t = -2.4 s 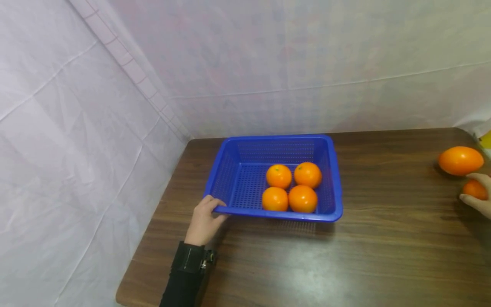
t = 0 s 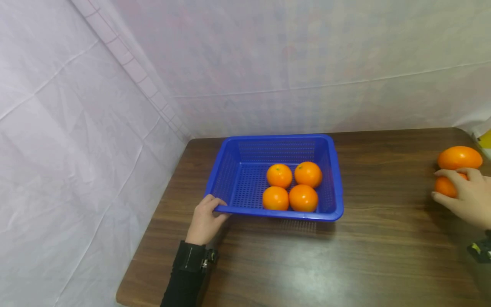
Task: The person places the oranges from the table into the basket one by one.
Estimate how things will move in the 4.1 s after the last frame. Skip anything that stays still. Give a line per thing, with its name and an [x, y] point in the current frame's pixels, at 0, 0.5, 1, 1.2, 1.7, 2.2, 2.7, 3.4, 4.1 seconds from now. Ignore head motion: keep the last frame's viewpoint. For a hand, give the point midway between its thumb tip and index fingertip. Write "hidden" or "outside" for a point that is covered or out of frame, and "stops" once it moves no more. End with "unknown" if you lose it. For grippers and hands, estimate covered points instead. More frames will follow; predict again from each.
small orange: [450, 186] [431, 181] [411, 174] [404, 171] [386, 167] [369, 162] [351, 157] [331, 154] [310, 157]
right hand: [430, 181] [414, 179] [393, 174] [385, 171] [368, 166] [352, 163] [335, 160] [317, 158] [297, 161]

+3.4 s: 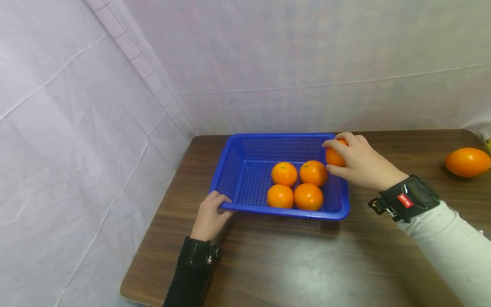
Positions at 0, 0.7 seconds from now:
small orange: [338, 153] [317, 156]
right hand: [323, 157] [303, 160]

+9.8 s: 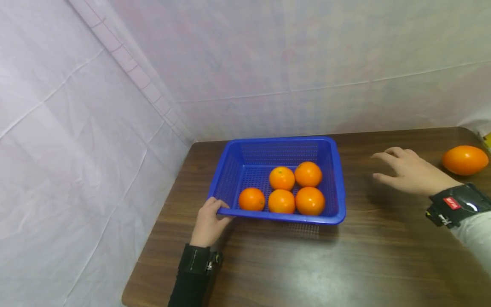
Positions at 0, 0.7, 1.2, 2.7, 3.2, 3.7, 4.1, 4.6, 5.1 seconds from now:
large orange: [465, 159] [465, 159] [465, 159] [465, 159] [465, 159] [458, 156] [458, 155] [446, 152] [425, 150]
right hand: [369, 166] [401, 160] [425, 151] unknown

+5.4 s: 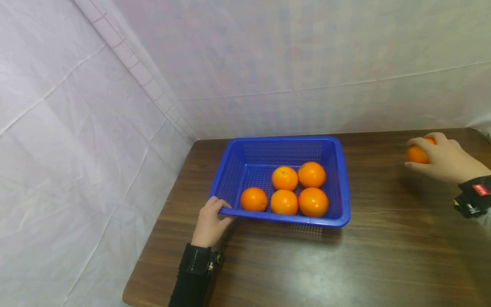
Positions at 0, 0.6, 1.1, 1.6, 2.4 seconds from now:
large orange: [422, 151] [404, 152] [395, 152] [382, 149] hidden
right hand: [405, 154] [387, 155] [378, 156] [368, 152] unknown

